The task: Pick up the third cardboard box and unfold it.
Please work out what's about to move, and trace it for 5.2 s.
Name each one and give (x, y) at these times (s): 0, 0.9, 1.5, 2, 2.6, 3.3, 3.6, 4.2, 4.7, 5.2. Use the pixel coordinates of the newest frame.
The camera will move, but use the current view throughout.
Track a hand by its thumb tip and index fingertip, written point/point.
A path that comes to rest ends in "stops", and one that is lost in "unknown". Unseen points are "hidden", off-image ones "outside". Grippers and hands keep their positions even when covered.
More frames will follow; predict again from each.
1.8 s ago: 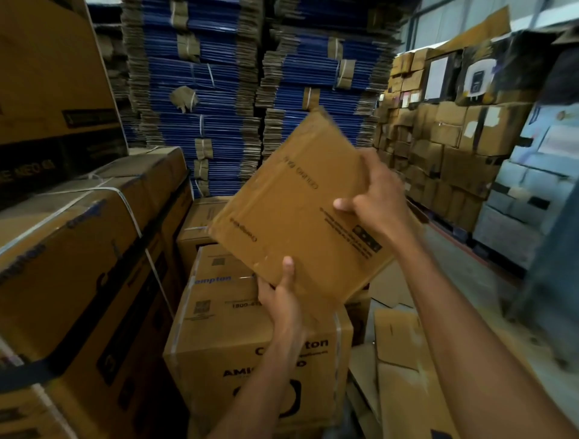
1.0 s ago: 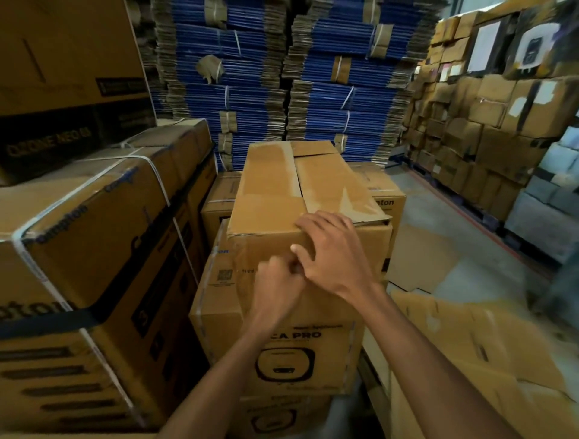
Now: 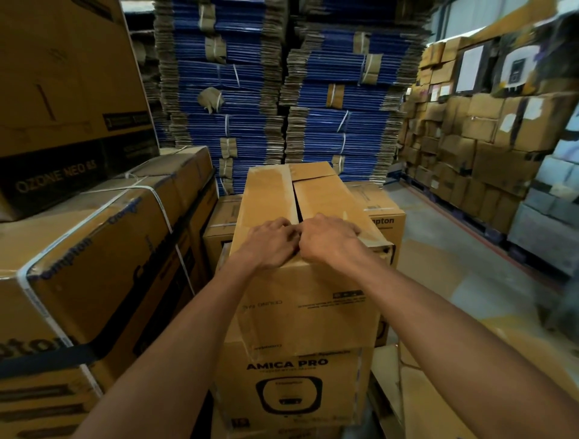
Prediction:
brown Crompton ceiling fan box with torn tape marks: (308, 253) (312, 257) (305, 256) (305, 254) (296, 254) (325, 254) (320, 253) (346, 255) stops
left hand: (300, 236)/(298, 229) (339, 230)/(319, 188) (370, 231)/(353, 213) (322, 267)/(316, 260) (210, 248)/(227, 220) (335, 275)/(336, 243) (295, 259)/(292, 227) (318, 234)/(293, 234) (242, 226)/(210, 217) (238, 229)/(210, 218)
right hand: (306, 244)/(300, 232) (349, 177)/(340, 187) (358, 223)/(355, 227) (327, 298)/(315, 248) (328, 289)/(326, 251) (332, 275)/(343, 265) (394, 270)/(399, 260) (342, 263)/(357, 249) (343, 265)/(357, 251) (332, 235)/(340, 241)

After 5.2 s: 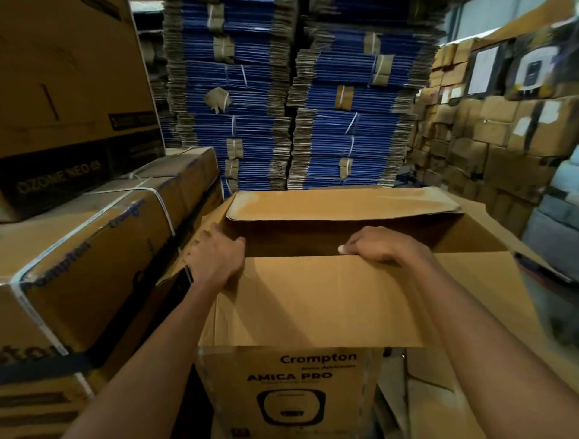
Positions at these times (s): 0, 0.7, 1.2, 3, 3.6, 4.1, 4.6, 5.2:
brown Crompton ceiling fan box with torn tape marks: (353, 262) (339, 252) (339, 260) (338, 258) (332, 275) (325, 290) (312, 272) (321, 265)
left hand: (241, 236)/(213, 223) (239, 233)/(212, 221) (239, 232)/(212, 220) (257, 310)/(227, 295) (225, 243)/(201, 238) (227, 295)/(212, 293) (229, 258)/(186, 224) (244, 240)/(225, 234)
right hand: (340, 245)/(348, 251) (333, 196)/(336, 164) (330, 220)/(333, 188) (439, 313)/(465, 299) (464, 233)/(470, 227) (452, 285)/(458, 285) (419, 242)/(441, 216) (369, 251)/(370, 272)

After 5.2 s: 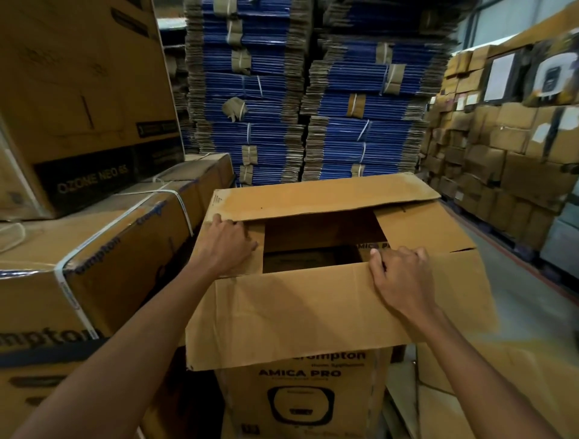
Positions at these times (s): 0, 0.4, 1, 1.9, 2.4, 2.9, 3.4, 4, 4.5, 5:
brown Crompton ceiling fan box with torn tape marks: (330, 262) (329, 258) (331, 256) (311, 248) (305, 248) (307, 250) (301, 250) (312, 248) (310, 250) (344, 261)
left hand: (258, 238)/(240, 233) (262, 184)/(243, 156) (278, 216)/(254, 181) (185, 237)/(188, 237) (193, 238)/(199, 263) (193, 239)/(199, 266) (190, 240)/(197, 268) (193, 240)/(196, 269) (197, 237)/(198, 264) (247, 236)/(242, 247)
right hand: (376, 250)/(378, 270) (388, 266)/(386, 280) (386, 256)/(384, 271) (372, 238)/(373, 253) (353, 234)/(367, 248) (387, 225)/(398, 226) (363, 233)/(381, 234) (445, 214)/(471, 202) (388, 224)/(395, 216) (369, 307)/(371, 306)

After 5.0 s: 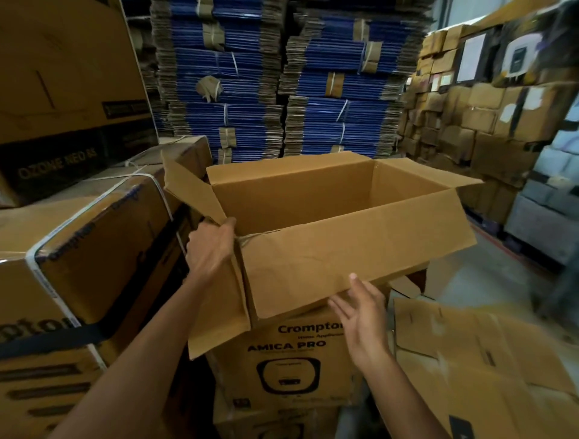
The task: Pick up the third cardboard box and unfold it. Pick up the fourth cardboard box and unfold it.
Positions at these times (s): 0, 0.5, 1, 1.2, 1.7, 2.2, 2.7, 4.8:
brown Crompton ceiling fan box with torn tape marks: (326, 235) (309, 246) (305, 260) (293, 239) (302, 212) (300, 252) (340, 263) outside
left hand: (230, 214)/(225, 227) (248, 207)/(254, 204) (257, 220)/(259, 237) (225, 196)/(244, 222) (212, 191)/(222, 196) (239, 267)/(238, 264) (278, 280)/(282, 280) outside
right hand: (350, 276)/(352, 277) (366, 194)/(365, 195) (340, 143)/(291, 176) (288, 169)/(277, 183) (342, 230)/(337, 224) (394, 259)/(380, 250) (448, 298)/(434, 287) outside

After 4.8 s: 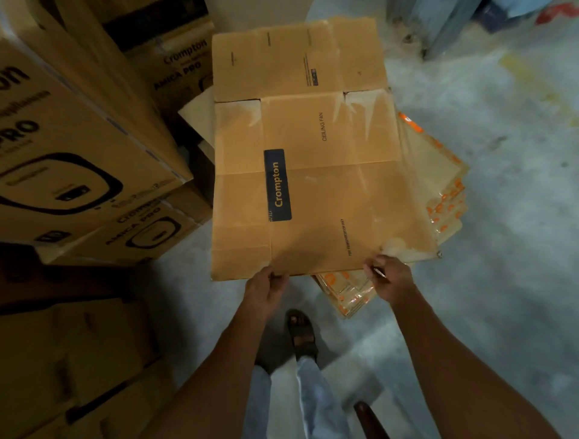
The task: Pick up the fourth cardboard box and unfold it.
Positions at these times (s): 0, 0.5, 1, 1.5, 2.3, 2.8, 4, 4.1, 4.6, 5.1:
brown Crompton ceiling fan box with torn tape marks: (312, 158) (304, 108) stops
left hand: (280, 267)/(284, 267) (278, 254)/(283, 257) (143, 228)/(152, 225) outside outside outside unknown
right hand: (368, 256)/(375, 250) (360, 253)/(358, 250) (227, 202)/(225, 194) outside outside outside unknown

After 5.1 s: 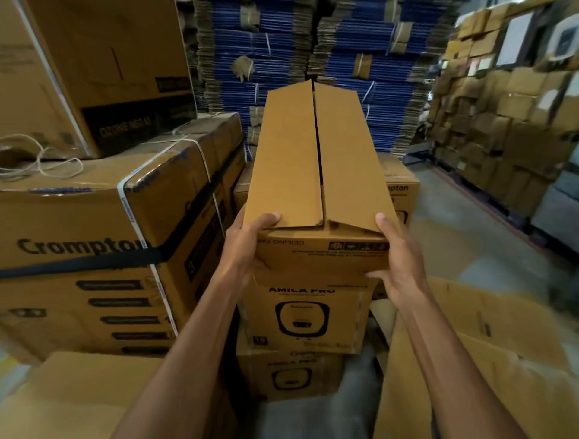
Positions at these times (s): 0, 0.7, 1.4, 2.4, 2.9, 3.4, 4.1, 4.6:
brown Crompton ceiling fan box with clean flaps: (318, 190) (319, 194) (319, 193) (330, 168) (324, 170) (325, 193) (326, 189) (307, 191)
left hand: (274, 215)/(266, 200) (289, 198)/(279, 195) (291, 192)/(266, 180) (343, 180)/(323, 146) (323, 206)/(296, 206) (326, 262)/(321, 272) (318, 191)/(316, 186) (320, 195)/(316, 191)
right hand: (378, 214)/(384, 211) (358, 198)/(367, 204) (366, 211)/(370, 216) (341, 212)/(370, 212) (335, 181)/(343, 136) (329, 235)/(313, 201) (320, 195)/(319, 196) (317, 187)/(323, 176)

